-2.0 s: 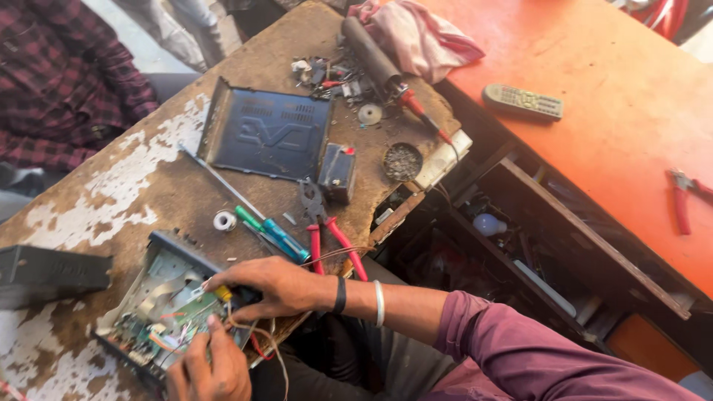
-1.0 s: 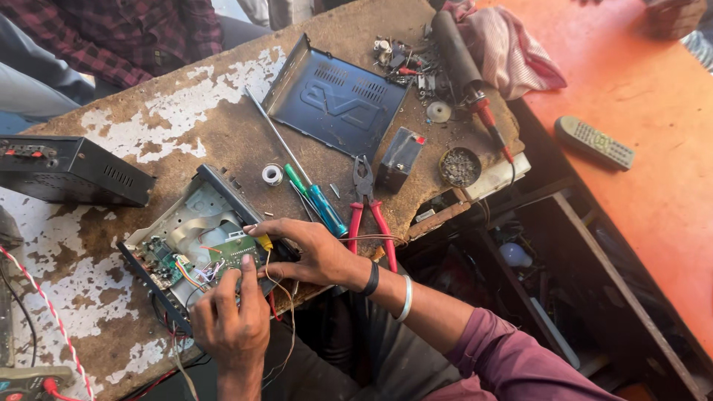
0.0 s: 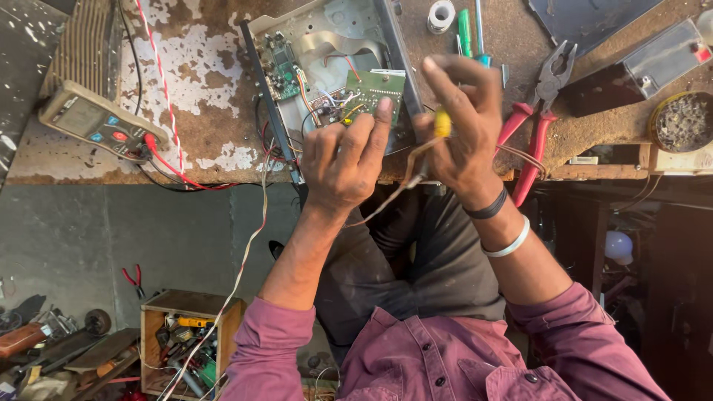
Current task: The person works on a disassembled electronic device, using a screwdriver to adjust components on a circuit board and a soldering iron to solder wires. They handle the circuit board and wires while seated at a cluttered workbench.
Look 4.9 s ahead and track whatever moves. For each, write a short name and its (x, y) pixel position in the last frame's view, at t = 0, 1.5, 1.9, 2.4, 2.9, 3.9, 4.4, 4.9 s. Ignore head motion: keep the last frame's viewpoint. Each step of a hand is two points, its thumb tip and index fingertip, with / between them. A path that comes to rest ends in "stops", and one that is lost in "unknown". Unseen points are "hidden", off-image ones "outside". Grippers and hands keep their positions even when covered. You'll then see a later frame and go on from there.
small green circuit board: (374, 94) (384, 92) (383, 94) (383, 98) (384, 100) (384, 109) stops
yellow RCA plug with thin cable: (442, 123) (443, 121) (446, 107) (445, 111) (447, 112) (465, 135) (436, 138) (420, 135)
left hand: (372, 123)/(386, 100) (400, 137)/(390, 110) (400, 146)/(392, 113) (378, 131)/(392, 110) (424, 186)/(414, 164) (394, 137)/(401, 135) stops
right hand: (417, 113)/(430, 63) (406, 115)/(408, 103) (406, 104)/(408, 105) (405, 109)/(409, 110) (407, 110)/(412, 112) (435, 126)/(465, 117) (421, 145)/(428, 122) (406, 143)/(418, 121)

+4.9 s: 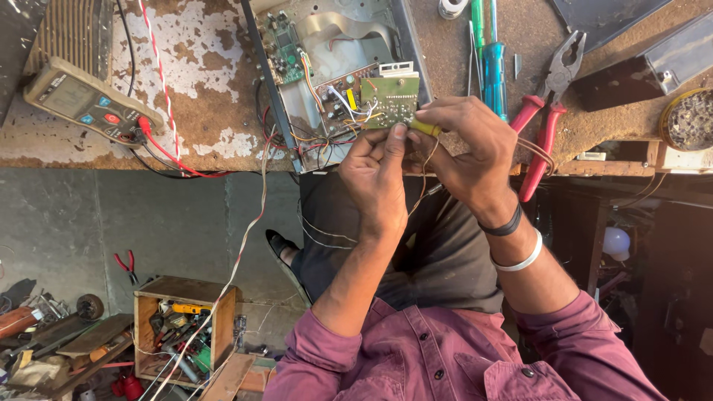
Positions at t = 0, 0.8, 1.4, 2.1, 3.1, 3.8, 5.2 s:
yellow RCA plug with thin cable: (424, 127) (435, 124) (451, 153) (446, 154) (511, 174) (504, 165) (437, 126)
right hand: (410, 135)/(424, 112) (421, 126)/(434, 106) (399, 133)/(426, 84) (401, 137)/(450, 64) (461, 173)/(455, 167) (504, 138)/(467, 137) (430, 132)/(442, 107)

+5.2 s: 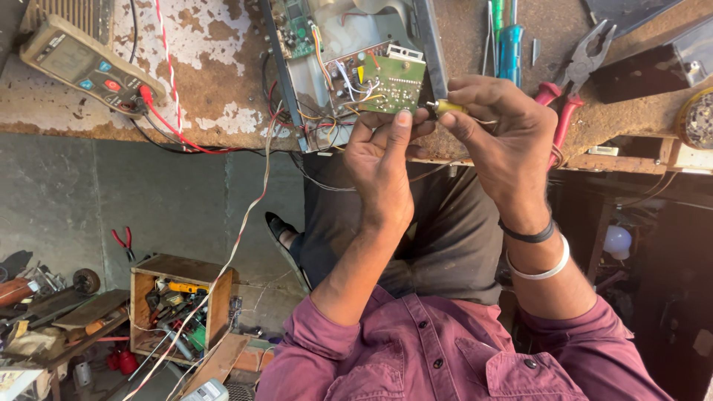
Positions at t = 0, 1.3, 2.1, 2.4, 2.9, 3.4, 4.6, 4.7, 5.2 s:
small green circuit board: (393, 82) (393, 80) (392, 80) (394, 79) (396, 74) (397, 72) (407, 77) stops
yellow RCA plug with thin cable: (449, 109) (424, 112) (417, 108) (419, 105) (419, 102) (410, 103) (448, 130) (446, 129) (451, 119)
left hand: (403, 116)/(399, 113) (400, 120)/(397, 118) (398, 115)/(398, 115) (397, 116)/(395, 113) (399, 114)/(396, 111) (402, 116)/(398, 112) (387, 117)/(391, 116) (388, 113)/(391, 110) (471, 262)/(474, 228)
right hand: (441, 115)/(455, 89) (419, 116)/(427, 103) (414, 113)/(419, 99) (419, 111)/(422, 96) (419, 107)/(421, 94) (415, 108)/(415, 92) (400, 122)/(441, 61) (401, 119)/(439, 62) (411, 117)/(434, 47)

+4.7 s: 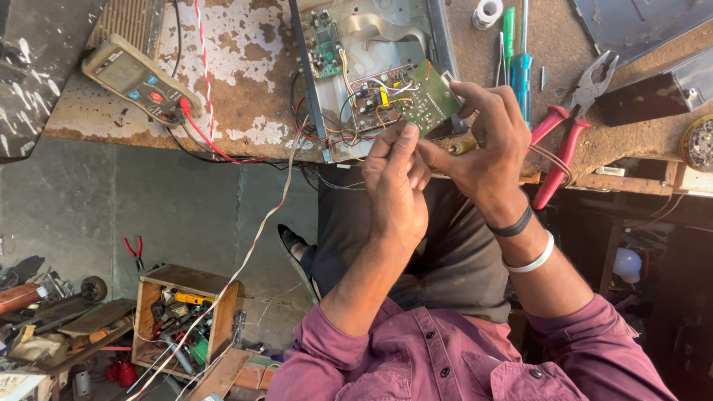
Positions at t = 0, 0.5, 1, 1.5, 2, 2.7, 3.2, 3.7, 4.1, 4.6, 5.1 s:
small green circuit board: (426, 97) (427, 97) (419, 105) (416, 107) stops
left hand: (408, 130)/(410, 127) (487, 264)/(491, 231) (425, 165)/(441, 98) (410, 171)/(431, 107) (408, 166)/(432, 110) (410, 161)/(427, 107) (410, 159)/(415, 109) (416, 160)/(426, 117) (416, 164)/(430, 120) (420, 150)/(366, 109) (417, 157)/(338, 102)
right hand: (418, 136)/(456, 85) (428, 134)/(452, 72) (424, 132)/(443, 78) (420, 138)/(441, 82) (417, 142)/(442, 82) (416, 145)/(441, 83) (415, 146)/(441, 87) (412, 150)/(442, 89) (414, 146)/(440, 90) (418, 147)/(443, 90) (412, 153)/(441, 91)

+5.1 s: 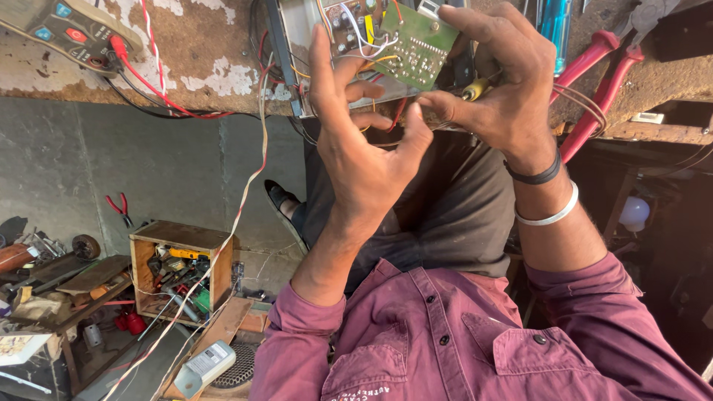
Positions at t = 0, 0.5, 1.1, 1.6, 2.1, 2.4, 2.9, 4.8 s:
small green circuit board: (414, 45) (418, 48) (417, 54) (418, 57) (418, 58) (418, 58) (416, 59) (397, 103)
yellow RCA plug with thin cable: (475, 89) (477, 91) (477, 93) (478, 95) (473, 96) (472, 96) (473, 96) (479, 64)
thin yellow wire: (374, 62) (383, 70) (388, 76) (392, 79) (387, 87) (387, 87) (387, 87) (386, 124)
left hand: (419, 109)/(315, 38) (380, 82)/(306, 42) (382, 88)/(318, 49) (388, 93)/(324, 51) (404, 98)/(323, 54) (397, 115)/(409, 83) (396, 111)/(359, 81) (366, 129)/(349, 130)
right hand: (412, 103)/(452, 16) (414, 100)/(450, 14) (433, 93)/(456, 42) (435, 95)/(458, 38) (430, 95)/(456, 41) (430, 97)/(459, 47) (434, 97)/(461, 52) outside

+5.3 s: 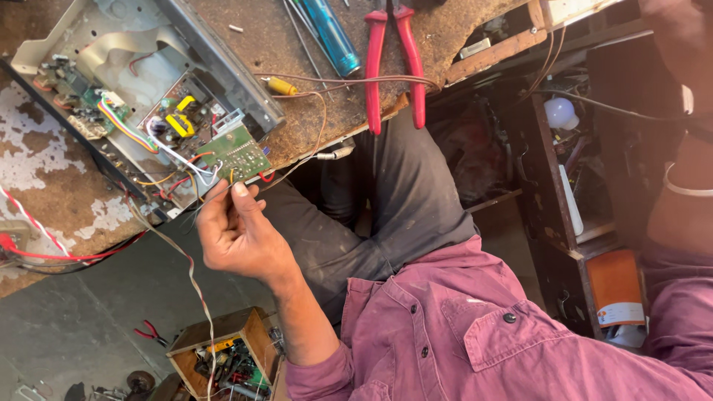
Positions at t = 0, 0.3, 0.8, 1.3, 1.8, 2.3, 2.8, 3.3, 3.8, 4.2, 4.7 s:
red and black soldering iron: hidden hidden (355, 179) (338, 179) (329, 185) (331, 179) (335, 176) (328, 194) (332, 192) (368, 124) (379, 94)
thin yellow wire: (232, 182) (229, 176) (213, 179) (206, 183) stops

